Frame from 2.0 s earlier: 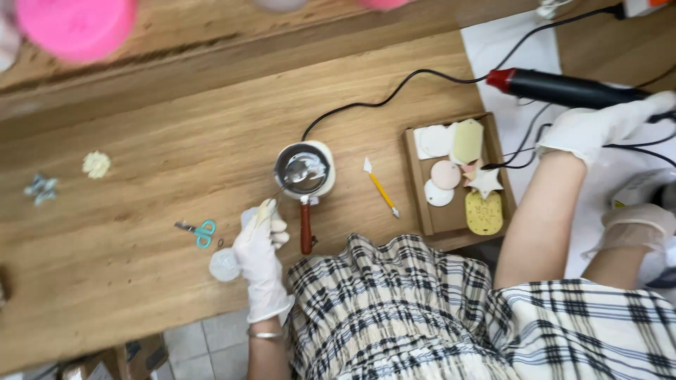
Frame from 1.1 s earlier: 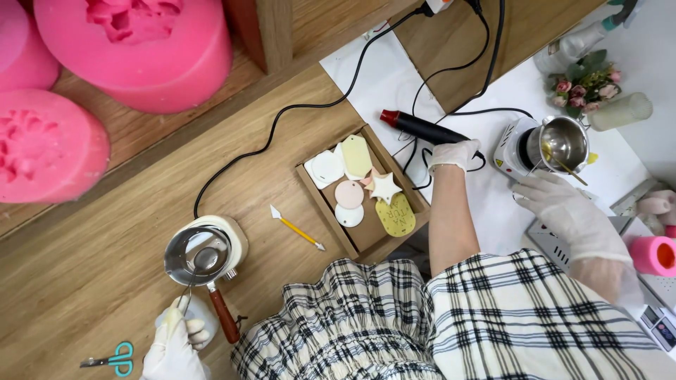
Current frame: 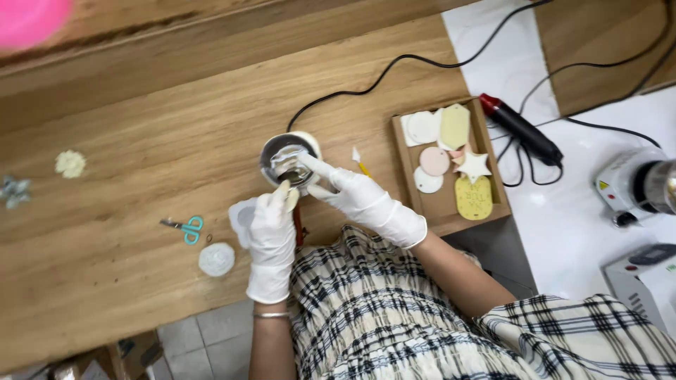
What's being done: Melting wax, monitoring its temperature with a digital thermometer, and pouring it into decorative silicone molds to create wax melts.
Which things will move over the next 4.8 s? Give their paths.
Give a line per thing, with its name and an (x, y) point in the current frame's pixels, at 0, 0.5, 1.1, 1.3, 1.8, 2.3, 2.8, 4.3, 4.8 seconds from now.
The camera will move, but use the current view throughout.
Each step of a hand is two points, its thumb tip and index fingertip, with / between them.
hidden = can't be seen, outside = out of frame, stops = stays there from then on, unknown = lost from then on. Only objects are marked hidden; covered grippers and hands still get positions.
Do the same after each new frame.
metal spoon with wire handle: (295, 177) (306, 170) (318, 149) (312, 148) (315, 146) (317, 164) (314, 161) (316, 143) (315, 162)
steel melting pot with wooden handle: (287, 161) (287, 161) (310, 157) stops
left hand: (293, 194)/(287, 183) (306, 200)/(293, 189) (327, 206)/(310, 196) (325, 205)/(318, 201) (319, 205)/(316, 201) stops
right hand: (318, 187)/(309, 151) (308, 180)/(299, 172) (320, 153)/(317, 144) (320, 154)/(316, 145) (318, 150)/(313, 141) (327, 162)/(314, 154) (324, 161)/(315, 153) (333, 151)/(321, 142) (324, 160)/(320, 152)

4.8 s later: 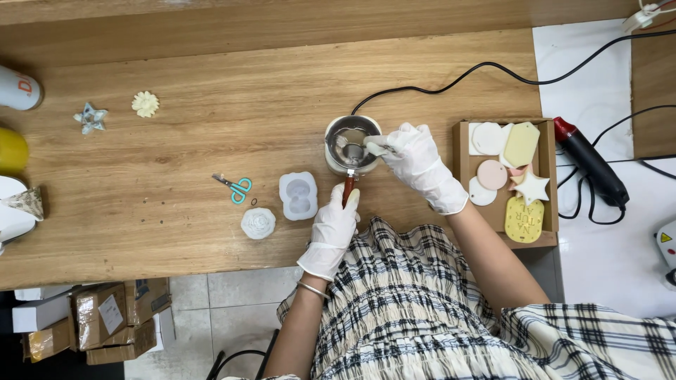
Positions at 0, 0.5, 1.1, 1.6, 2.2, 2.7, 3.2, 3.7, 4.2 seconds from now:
metal spoon with wire handle: (360, 151) (364, 128) (356, 153) (363, 131) (369, 138) stops
yellow oval lettered wax tablet: (524, 220) (524, 220) (524, 220) (524, 220) (524, 220) (524, 220) (531, 207) (515, 199) (512, 200)
white star wax tablet: (531, 188) (531, 188) (531, 188) (531, 188) (531, 188) (531, 188) (531, 188) (534, 171) (531, 171)
white round wax tablet: (482, 192) (482, 192) (482, 192) (482, 192) (482, 192) (482, 192) (499, 186) hidden hidden
left hand: (358, 193)/(354, 188) (358, 194)/(354, 189) (357, 194)/(353, 188) (358, 194)/(353, 188) (361, 194)/(352, 193) (384, 231)/(402, 210) (510, 207)/(502, 171) (496, 167)/(511, 148) (489, 172)/(503, 152)
right hand: (375, 148)/(372, 140) (383, 137)/(373, 125) (369, 150)/(368, 142) (382, 141)/(373, 128) (426, 159)/(431, 141) (579, 207)/(578, 208) (545, 217)/(557, 217) (537, 210)/(534, 211) (553, 173)/(536, 171)

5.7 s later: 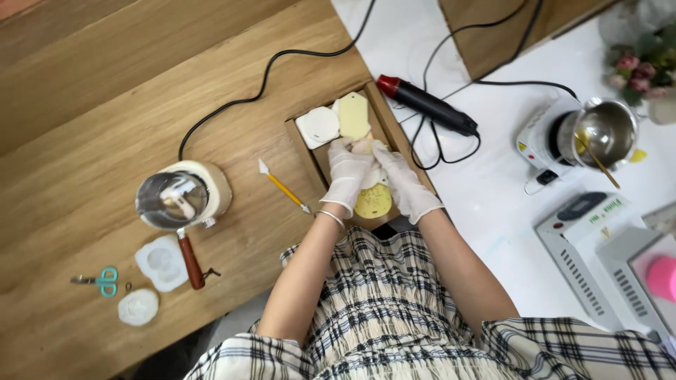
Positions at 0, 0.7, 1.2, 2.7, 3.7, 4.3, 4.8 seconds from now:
yellow oval lettered wax tablet: (373, 201) (377, 215) (366, 220) (333, 221) (330, 233) (287, 238) (286, 225)
white star wax tablet: hidden hidden hidden (320, 191) (318, 203) (272, 218) (279, 201)
pink round wax tablet: (362, 149) (370, 157) (355, 152) (293, 174) (270, 166) stops
white round wax tablet: hidden (374, 187) (352, 196) (310, 219) (311, 231) (269, 240) (272, 223)
beige star wax tablet: hidden hidden hidden hidden (299, 192) (251, 217) (258, 193)
left hand: (379, 150)/(351, 141) (374, 161)/(351, 155) (351, 157)/(347, 152) (295, 180)/(296, 174) (306, 184)/(306, 184) (258, 202)/(261, 206) (268, 184)/(264, 188)
right hand: (376, 147)/(377, 158) (379, 162)/(362, 165) (360, 184)/(357, 175) (344, 176)/(329, 174) (329, 194)/(328, 184) (377, 136)/(381, 137) (341, 140)/(365, 117)

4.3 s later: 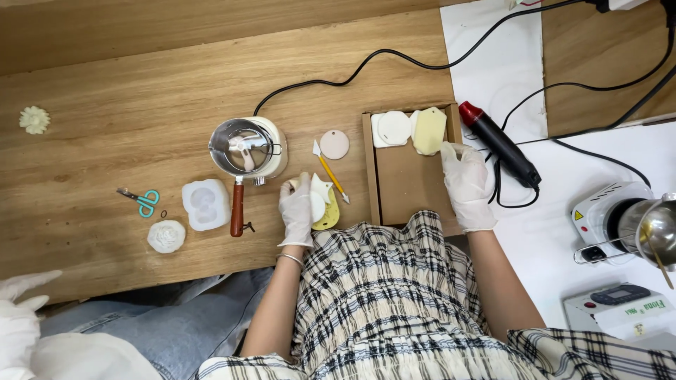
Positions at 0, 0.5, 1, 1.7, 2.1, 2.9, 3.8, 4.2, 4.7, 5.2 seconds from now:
yellow oval lettered wax tablet: (327, 212) (332, 199) (321, 193) stops
white star wax tablet: (321, 189) (334, 175) (335, 188) stops
white round wax tablet: (316, 206) (327, 190) (324, 212) stops
beige star wax tablet: (296, 185) (310, 165) (308, 164) (311, 171) stops
yellow and white hexagonal wax tablets: (429, 131) (424, 119) (420, 125) (438, 167) (463, 176) (459, 166) (320, 140) (301, 142) (310, 133) (310, 133)
stacked white square and round wax tablets: (392, 128) (392, 128) (392, 128) (401, 125) (411, 129) (414, 145) (289, 200) (273, 198) stops
left hand: (307, 173)/(306, 178) (321, 159)/(315, 162) (321, 157)/(300, 158) (396, 149)/(383, 105) (397, 138)/(403, 116) (401, 150)/(401, 134) (316, 210)/(279, 181) (237, 244)/(240, 243) (218, 163)/(225, 156) (228, 155)/(233, 148)
right hand: (440, 146)/(443, 149) (400, 141)/(431, 127) (408, 140)/(433, 128) (452, 171)/(441, 162) (471, 189)/(455, 175) (467, 179)/(454, 164) (330, 150)/(339, 137) (313, 141)/(313, 138) (296, 139)/(290, 139) (288, 133)/(290, 132)

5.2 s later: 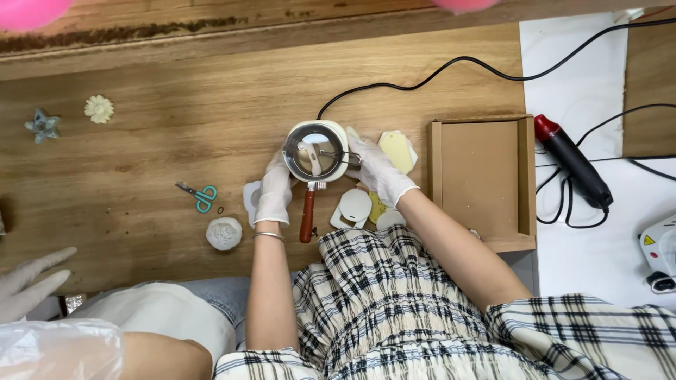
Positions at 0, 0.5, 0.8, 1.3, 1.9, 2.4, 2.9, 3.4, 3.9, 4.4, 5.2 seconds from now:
metal spoon with wire handle: (336, 155) (336, 155) (336, 155) (336, 155) (336, 155) (336, 155) (482, 117) (487, 130) stops
steel melting pot with wooden handle: (314, 153) (326, 140) (363, 111) (451, 90) (447, 115) (451, 124) (468, 127) (494, 126) (494, 126) (477, 123) (417, 118)
cream electric heater base: (340, 148) (355, 140) (385, 139) (451, 123) (440, 125) (467, 126) (467, 126) (467, 126) (467, 126) (444, 129) (388, 130)
shallow cardboard box: (482, 183) (482, 183) (482, 183) (482, 183) (482, 183) (482, 183) (482, 183) (482, 183) (470, 163) (457, 162) (406, 155)
yellow oval lettered wax tablet: (376, 206) (376, 206) (376, 206) (376, 206) (376, 206) (376, 206) (376, 206) (376, 206) (377, 175) (383, 174) (334, 190)
white star wax tablet: (398, 192) (398, 192) (398, 192) (398, 192) (398, 192) (398, 192) (398, 192) (394, 184) (389, 177) (391, 173) (332, 192)
white round wax tablet: (391, 222) (391, 222) (391, 222) (391, 222) (391, 222) (391, 222) (391, 222) (387, 209) (384, 198) (368, 187) (332, 217)
beige star wax tablet: (371, 172) (371, 172) (371, 172) (371, 172) (371, 172) (371, 172) (371, 172) (371, 172) (361, 159) (362, 157) (312, 177)
stacked white square and round wax tablets: (353, 208) (353, 208) (353, 208) (353, 208) (353, 208) (353, 208) (353, 208) (353, 208) hidden hidden (313, 194)
left hand: (283, 151)/(287, 145) (293, 139)/(298, 135) (321, 112)/(331, 114) (399, 93)/(409, 101) (399, 116)/(412, 129) (404, 139)/(406, 142) (484, 189)/(476, 193) (405, 183)/(372, 165) (391, 208)/(353, 162) (365, 205)/(345, 163) (332, 210)/(299, 173)
right hand: (348, 133)/(345, 132) (364, 121)/(354, 118) (404, 97)/(391, 96) (488, 88)/(475, 89) (472, 102)/(461, 98) (533, 101)/(503, 108) (489, 122)/(484, 112) (564, 140)/(537, 133) (497, 161)/(509, 148) (485, 159)/(501, 149) (440, 151)/(458, 137)

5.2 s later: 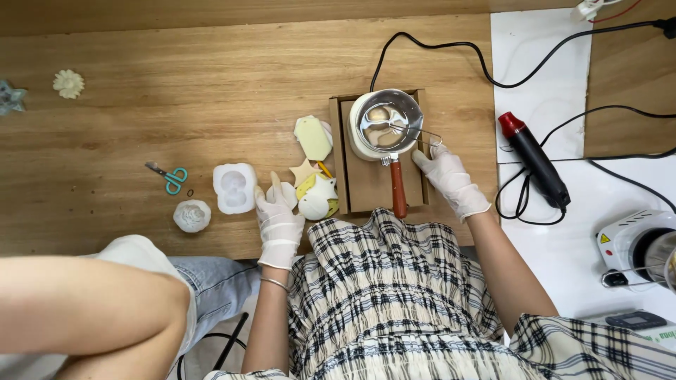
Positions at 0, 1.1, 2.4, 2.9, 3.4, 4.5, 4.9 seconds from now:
metal spoon with wire handle: (401, 126) (401, 126) (401, 126) (401, 126) (332, 116) (352, 114) (348, 122)
steel melting pot with wooden handle: (390, 121) (357, 117) stops
cream electric heater base: (359, 133) (323, 136) stops
shallow cardboard box: (380, 157) (361, 148) (353, 152) stops
yellow and white hexagonal wax tablets: (313, 138) (297, 153) hidden (264, 163) stops
stacked white square and round wax tablets: (282, 195) (262, 211) stops
left hand: (305, 211)/(270, 172) (300, 142)/(276, 138) (353, 101)/(345, 102) (256, 105)/(250, 98) (269, 132)/(259, 128) (338, 121)/(336, 114) (246, 115)/(241, 113)
right hand: (414, 154)/(433, 141) (396, 145)/(415, 131) (448, 148)/(452, 138) (399, 127)/(404, 113) (349, 107)/(348, 121) (369, 116)/(366, 108) (373, 125)/(365, 113)

